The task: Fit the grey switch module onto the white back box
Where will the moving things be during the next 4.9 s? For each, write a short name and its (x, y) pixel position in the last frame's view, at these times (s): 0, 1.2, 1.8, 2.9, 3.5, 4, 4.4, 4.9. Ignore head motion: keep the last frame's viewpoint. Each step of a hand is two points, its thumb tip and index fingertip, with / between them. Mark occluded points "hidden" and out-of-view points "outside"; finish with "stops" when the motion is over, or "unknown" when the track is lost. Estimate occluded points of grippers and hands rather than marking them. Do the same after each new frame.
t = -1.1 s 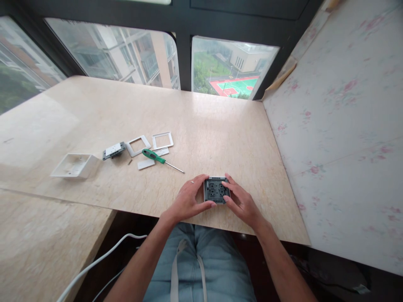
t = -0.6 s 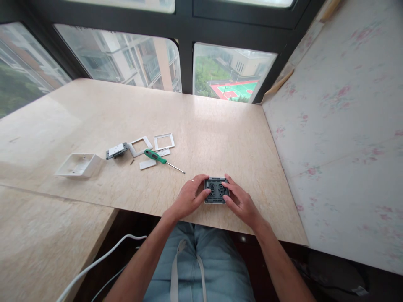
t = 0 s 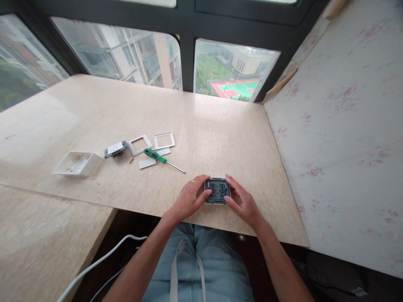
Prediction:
left hand: (210, 190)/(211, 177) (216, 206)/(209, 176) (216, 209)/(210, 176) (216, 211)/(210, 178) (216, 210)/(211, 177) (215, 209)/(211, 176) (209, 191)/(211, 177) (210, 194)/(211, 178)

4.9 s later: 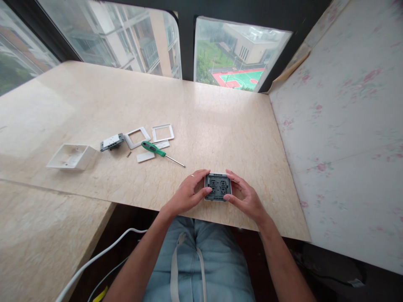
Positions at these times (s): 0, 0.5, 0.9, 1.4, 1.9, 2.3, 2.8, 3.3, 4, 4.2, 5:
left hand: (211, 189)/(212, 172) (209, 189)/(213, 174) (209, 188)/(212, 175) (209, 189)/(212, 174) (209, 191)/(212, 173) (209, 191)/(211, 171) (212, 204)/(215, 183) (211, 202)/(217, 191) (211, 203)/(216, 193) (211, 203)/(217, 192) (214, 205)/(212, 174)
right hand: (225, 196)/(227, 176) (224, 197)/(225, 177) (225, 196)/(226, 175) (226, 195)/(227, 176) (226, 195)/(226, 175) (226, 195)/(226, 175) (227, 196)/(226, 175) (221, 205)/(223, 180) stops

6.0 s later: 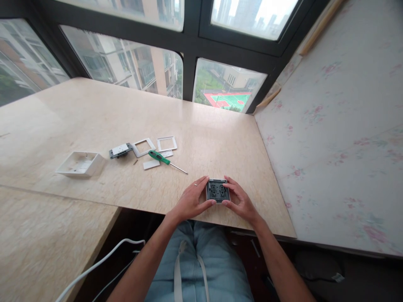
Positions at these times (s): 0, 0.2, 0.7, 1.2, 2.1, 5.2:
grey switch module with white back box: (218, 191) (218, 191) (218, 190) (218, 191) (218, 191) (210, 198)
small metal screw: (135, 162) (135, 162) (135, 162) (135, 162) (135, 162) (147, 161)
left hand: (215, 202)/(210, 178) (214, 201)/(210, 178) (215, 201)/(211, 177) (214, 202)/(214, 182) (214, 201)/(213, 183) (215, 204)/(216, 187)
right hand: (223, 201)/(222, 185) (223, 201)/(223, 186) (223, 201)/(222, 185) (222, 202)/(221, 185) (222, 201)/(222, 186) (147, 162)/(147, 163)

